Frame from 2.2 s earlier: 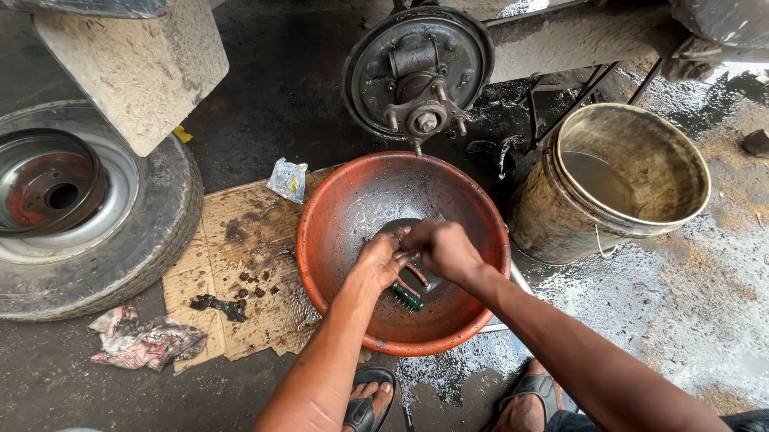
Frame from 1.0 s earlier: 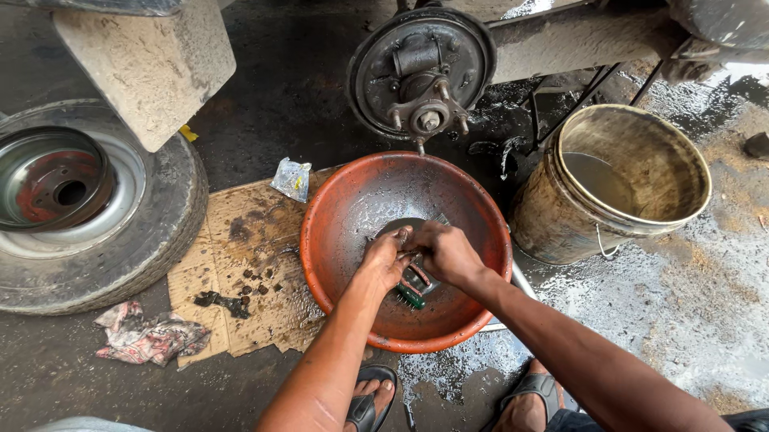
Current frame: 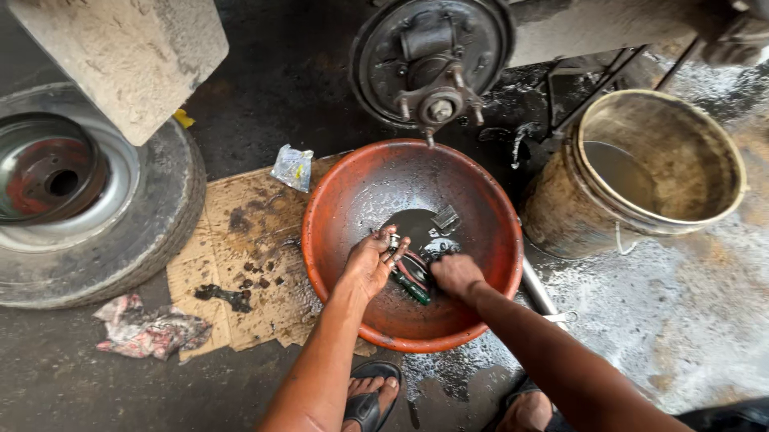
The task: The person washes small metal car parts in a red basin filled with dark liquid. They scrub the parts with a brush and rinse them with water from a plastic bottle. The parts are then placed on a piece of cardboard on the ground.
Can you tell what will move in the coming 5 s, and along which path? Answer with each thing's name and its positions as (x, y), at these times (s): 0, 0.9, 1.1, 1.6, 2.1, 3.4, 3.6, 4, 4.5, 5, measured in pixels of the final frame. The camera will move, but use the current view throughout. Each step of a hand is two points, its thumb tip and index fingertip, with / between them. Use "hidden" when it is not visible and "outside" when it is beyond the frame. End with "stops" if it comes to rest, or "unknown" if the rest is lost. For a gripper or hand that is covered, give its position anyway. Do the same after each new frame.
small metal brake piston: (393, 242) (409, 238) (416, 236) (407, 229) (411, 230) (411, 241) (406, 240) (414, 238) (399, 240) (386, 245)
small dark scrubbing pad: (435, 262) (426, 229) (435, 224) (426, 222) (426, 227) (429, 237) (421, 236) (429, 234) (449, 237) (442, 266)
left hand: (385, 235)/(394, 230) (409, 232)/(414, 222) (414, 237)/(417, 223) (404, 229)/(406, 214) (408, 230)/(412, 217) (403, 234)/(409, 231) (401, 232)/(408, 229) (404, 229)/(414, 227) (392, 224)/(401, 227) (378, 239)/(386, 235)
right hand: (440, 272)/(442, 275) (419, 233)/(418, 228) (432, 225)/(433, 225) (420, 223)/(423, 221) (425, 224)/(426, 220) (437, 238)/(422, 233) (427, 239)/(415, 236) (431, 233)/(422, 229) (457, 246)/(447, 239) (453, 274)/(449, 277)

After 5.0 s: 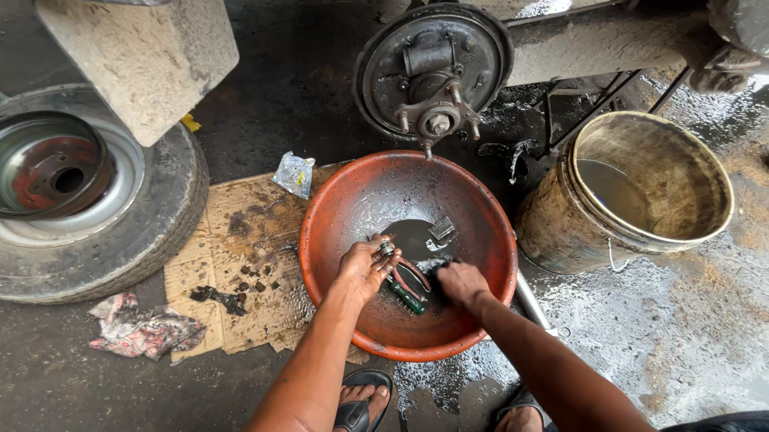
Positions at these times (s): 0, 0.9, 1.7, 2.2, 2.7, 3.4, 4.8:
small metal brake piston: (386, 248) (407, 250) (414, 240) stops
small dark scrubbing pad: (440, 271) (418, 244) (427, 234) (427, 235) (421, 238) stops
left hand: (377, 242)/(386, 239) (398, 245)/(401, 239) (403, 238)/(408, 235) (405, 238)/(410, 233) (403, 241)/(405, 233) stops
right hand: (450, 279)/(447, 282) (418, 245)/(407, 242) (442, 238)/(421, 232) (440, 237)/(421, 230) (433, 238)/(415, 234) (436, 247)/(413, 239) (427, 237)/(413, 234)

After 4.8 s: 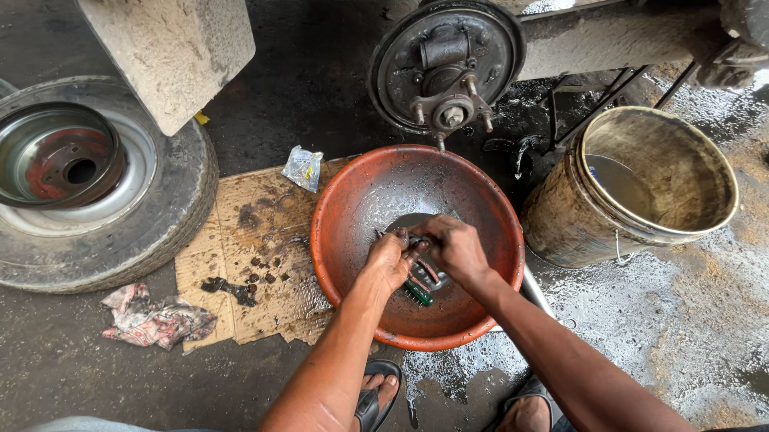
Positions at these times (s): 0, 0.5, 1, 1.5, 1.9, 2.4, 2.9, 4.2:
small metal brake piston: (413, 242) (385, 265) (398, 291) stops
small metal brake piston: hidden hidden hidden (377, 249) (393, 245) (421, 229) (421, 230) (405, 231)
small dark scrubbing pad: (424, 239) (455, 253) (444, 259) (445, 259) (450, 251) (452, 224) (444, 219) (421, 235)
left hand: (404, 239)/(409, 235) (385, 251)/(388, 253) (378, 273)/(377, 264) (384, 260)/(382, 246) (389, 236)/(390, 230) (414, 223)/(419, 215) (429, 231)/(430, 229) (402, 229)/(409, 215)
right hand: (430, 233)/(417, 231) (462, 259)/(450, 249) (445, 272)/(430, 254) (452, 269)/(451, 270) (449, 259)/(444, 249) (457, 214)/(445, 215) (440, 224)/(438, 210) (424, 245)/(416, 239)

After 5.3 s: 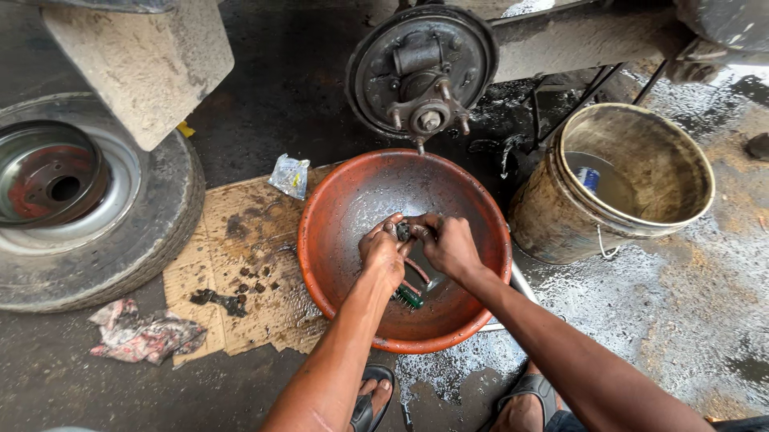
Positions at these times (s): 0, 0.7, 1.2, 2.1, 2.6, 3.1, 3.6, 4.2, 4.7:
small dark scrubbing pad: (419, 230) (412, 230) (409, 228) (407, 228) (412, 227) (435, 232) (429, 225) stops
left hand: (391, 225)/(400, 216) (397, 232)/(397, 218) (398, 232)/(398, 219) (395, 234)/(396, 221) (400, 230)/(400, 217) (398, 232)/(399, 218) (394, 231)/(395, 224) (404, 234)/(406, 231) (406, 235)/(408, 228)
right hand: (420, 231)/(415, 224) (420, 237)/(408, 226) (428, 240)/(408, 227) (428, 238)/(402, 227) (432, 238)/(416, 228) (441, 236)/(428, 228) (427, 223)/(424, 209) (414, 228)/(416, 230) (415, 229)/(418, 230)

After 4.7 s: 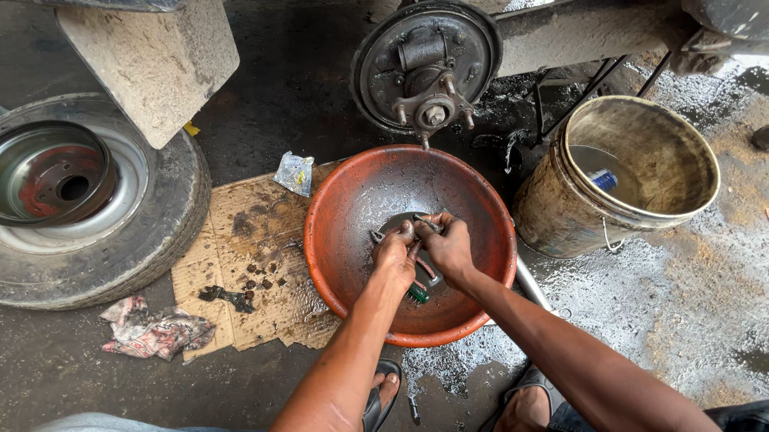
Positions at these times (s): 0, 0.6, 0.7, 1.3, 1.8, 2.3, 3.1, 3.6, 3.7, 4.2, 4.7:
small metal brake piston: (411, 234) (413, 234) (407, 234) (413, 233) (406, 235) (408, 235) (407, 240) (397, 239) (397, 240) (408, 236) (406, 231)
small dark scrubbing pad: (428, 224) (430, 223) (422, 225) (427, 219) (422, 225) (424, 226) (450, 253) (442, 255) (439, 241) (423, 218) (422, 213)
left hand: (409, 231)/(411, 224) (410, 233)/(409, 228) (404, 230)/(406, 229) (411, 230)/(402, 227) (405, 225)/(404, 224) (404, 230)/(405, 227) (397, 239)/(401, 230) (388, 234)/(392, 229) (389, 233)/(393, 230) (406, 228)/(404, 223) (401, 226)/(401, 220)
right hand: (417, 225)/(421, 226) (421, 222)/(425, 225) (417, 228)/(420, 229) (422, 223)/(423, 223) (410, 228)/(414, 228) (415, 229)/(418, 231) (445, 258)/(451, 252) (442, 255)/(450, 255) (436, 243)/(448, 241) (417, 216)/(421, 220) (416, 212)/(418, 216)

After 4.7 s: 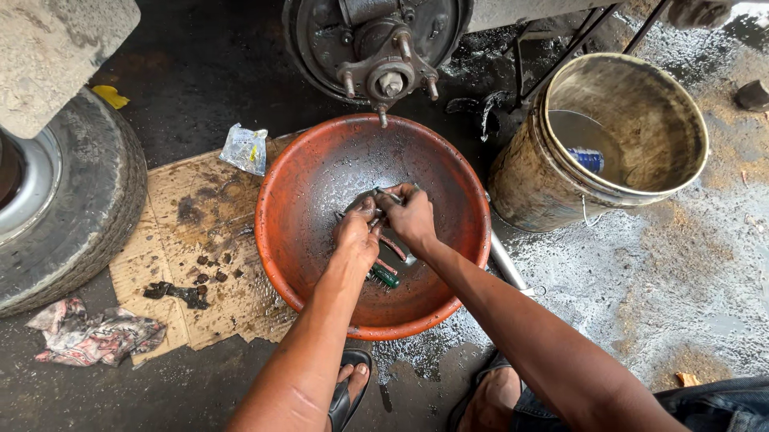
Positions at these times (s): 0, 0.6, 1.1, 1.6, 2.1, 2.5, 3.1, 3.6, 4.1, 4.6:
small dark scrubbing pad: (388, 197) (393, 198) (381, 210) (419, 223) (415, 237) (410, 208) (379, 213) (383, 209) (390, 206) (388, 213)
right hand: (381, 197)/(384, 200) (386, 200)/(390, 203) (368, 211)/(372, 209) (414, 227)/(420, 224) (420, 250)/(427, 245) (409, 208)/(407, 219) (374, 219)/(377, 218) (377, 216)/(384, 212) (383, 208)/(392, 207) (381, 216)/(387, 215)

